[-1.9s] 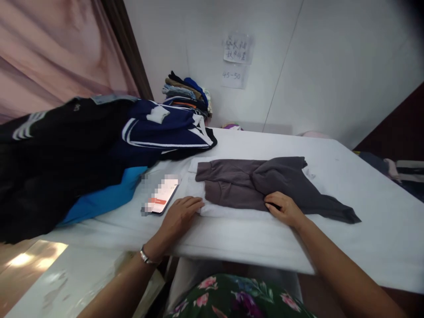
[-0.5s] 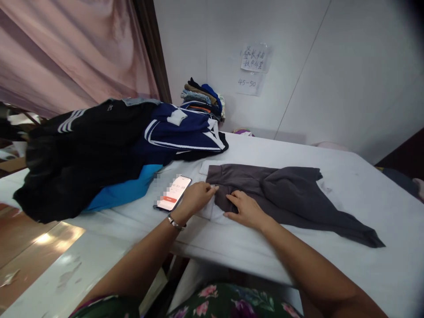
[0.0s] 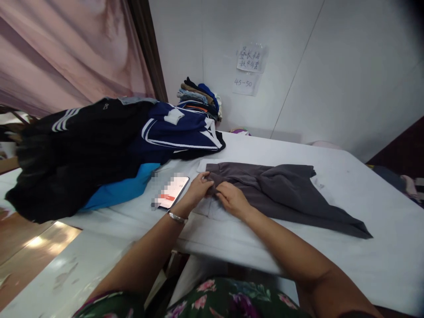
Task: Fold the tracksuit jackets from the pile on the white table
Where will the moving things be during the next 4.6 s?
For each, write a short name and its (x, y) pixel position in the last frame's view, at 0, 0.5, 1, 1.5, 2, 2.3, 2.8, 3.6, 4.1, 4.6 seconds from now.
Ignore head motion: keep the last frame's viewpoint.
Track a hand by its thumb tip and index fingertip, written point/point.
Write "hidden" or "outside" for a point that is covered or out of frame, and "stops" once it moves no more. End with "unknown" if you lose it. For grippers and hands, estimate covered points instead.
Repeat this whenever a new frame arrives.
dark gray and white hooded jacket: (272, 191) (272, 191) (272, 191) (273, 191) (271, 191) (271, 191) (268, 191) (266, 191) (259, 188) (258, 189)
left hand: (214, 181)/(213, 176) (203, 194)/(205, 185) (210, 186)/(206, 181) (209, 187)/(207, 182) (206, 185)/(203, 184) (199, 171)/(201, 171) (206, 167)/(205, 171) (206, 175)/(208, 177) (208, 172)/(207, 174) (228, 179)/(230, 182)
right hand: (218, 194)/(214, 194) (231, 195)/(227, 186) (218, 180)/(216, 177) (216, 182)/(216, 178) (218, 184)/(216, 184) (218, 185)/(215, 183) (221, 183)/(219, 181) (223, 182)/(220, 180) (306, 165)/(298, 158) (297, 162)/(291, 158)

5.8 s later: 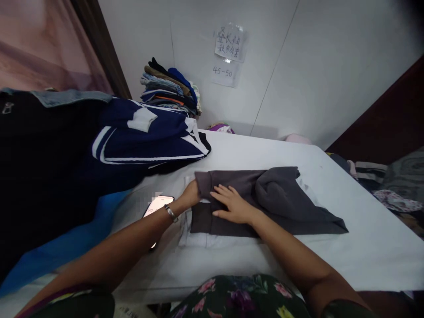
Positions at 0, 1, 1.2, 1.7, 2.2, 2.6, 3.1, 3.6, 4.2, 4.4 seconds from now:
left hand: (208, 185)/(213, 183) (214, 193)/(213, 182) (213, 192)/(212, 183) (212, 192)/(212, 182) (210, 187)/(207, 177) (190, 203)/(189, 195) (196, 239)/(188, 242) (186, 239)/(180, 248) (198, 233)/(196, 223) (213, 234)/(210, 216)
right hand: (217, 212)/(212, 193) (255, 189)/(249, 183) (295, 181)/(291, 178) (277, 186)/(276, 177) (252, 192)/(251, 180) (236, 203)/(234, 189) (240, 243)/(231, 230) (239, 247)/(228, 233) (252, 244)/(243, 230) (263, 241)/(255, 227)

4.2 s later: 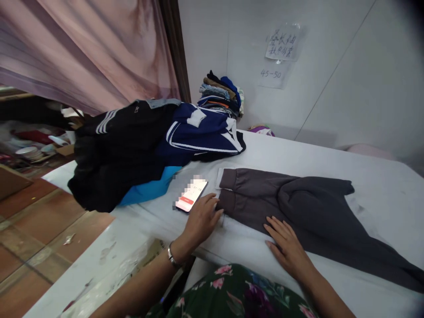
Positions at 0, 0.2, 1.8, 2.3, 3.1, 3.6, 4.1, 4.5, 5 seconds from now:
dark gray and white hooded jacket: (289, 207) (290, 208) (274, 201) (271, 200) (281, 198) (282, 199) (285, 199) (281, 202) (284, 203)
left hand: (221, 211)/(221, 203) (233, 218)/(233, 202) (230, 200)/(231, 194) unknown
right hand: (269, 242)/(262, 225) (282, 244)/(275, 227) (389, 238)/(386, 225) (311, 177)/(317, 174) outside/(416, 268) (408, 276)/(393, 259) (353, 208)/(355, 192) (293, 196)/(295, 185) (319, 197)/(313, 191)

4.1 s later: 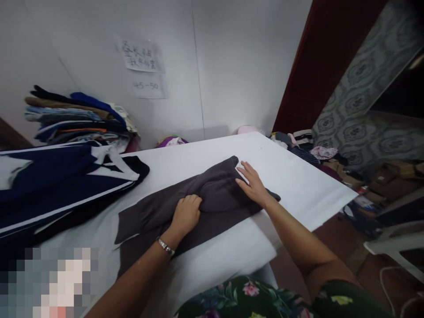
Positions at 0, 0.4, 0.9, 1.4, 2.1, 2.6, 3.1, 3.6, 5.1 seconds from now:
left hand: (196, 209)/(202, 203) (196, 210)/(199, 202) (198, 188)/(197, 189) (195, 183)/(201, 185) (203, 191)/(203, 184) (207, 195)/(205, 190) (170, 189)/(171, 191) (166, 193)/(165, 196) (170, 229)/(167, 221)
right hand: (237, 181)/(235, 168) (207, 195)/(207, 184) (220, 185)/(217, 182) (215, 192)/(211, 187) (206, 208)/(202, 199) (207, 177)/(207, 173) (206, 173)/(207, 173) (204, 176)/(208, 178) (268, 194)/(264, 190)

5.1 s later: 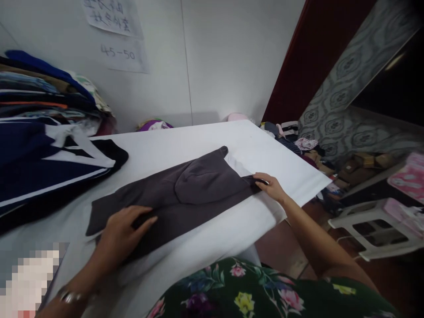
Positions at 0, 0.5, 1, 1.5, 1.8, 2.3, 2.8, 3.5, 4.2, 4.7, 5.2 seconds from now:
left hand: (155, 219)/(152, 211) (149, 243)/(151, 238) (149, 238)/(148, 237) (147, 232)/(145, 236) (149, 232)/(146, 237) (167, 224)/(167, 224) (193, 210)/(195, 203) (191, 203)/(190, 207) (191, 203)/(190, 207) (186, 196)/(184, 199) (188, 198)/(187, 201)
right hand: (256, 182)/(252, 178) (258, 185)/(253, 184) (255, 187)/(253, 187) (252, 187)/(250, 185) (253, 182)/(252, 184) (251, 180)/(248, 179) (251, 171)/(247, 173) (243, 186)/(237, 185) (244, 179)/(243, 179) (243, 170)/(240, 167) unknown

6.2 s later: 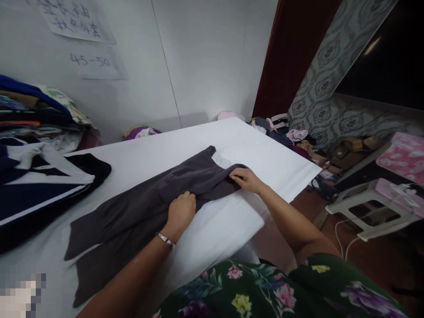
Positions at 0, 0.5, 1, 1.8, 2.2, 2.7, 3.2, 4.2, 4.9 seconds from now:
dark gray and white hooded jacket: (168, 204) (167, 202) (168, 199) (168, 199) (170, 200) (173, 202) (172, 202) (179, 203) (180, 201)
left hand: (193, 199)/(193, 202) (227, 197)/(228, 189) (235, 175)/(233, 176) (219, 187)/(221, 183) (198, 206)/(209, 196) (179, 234)/(182, 222) (141, 261)/(140, 262) (64, 264)/(49, 266) (81, 245)/(78, 255)
right hand: (234, 175)/(230, 177) (250, 181)/(246, 178) (248, 177)/(245, 172) (252, 180)/(245, 169) (250, 184)/(239, 181) (230, 176)/(220, 169) (211, 202)/(203, 191) (179, 206)/(174, 193) (180, 206)/(176, 192)

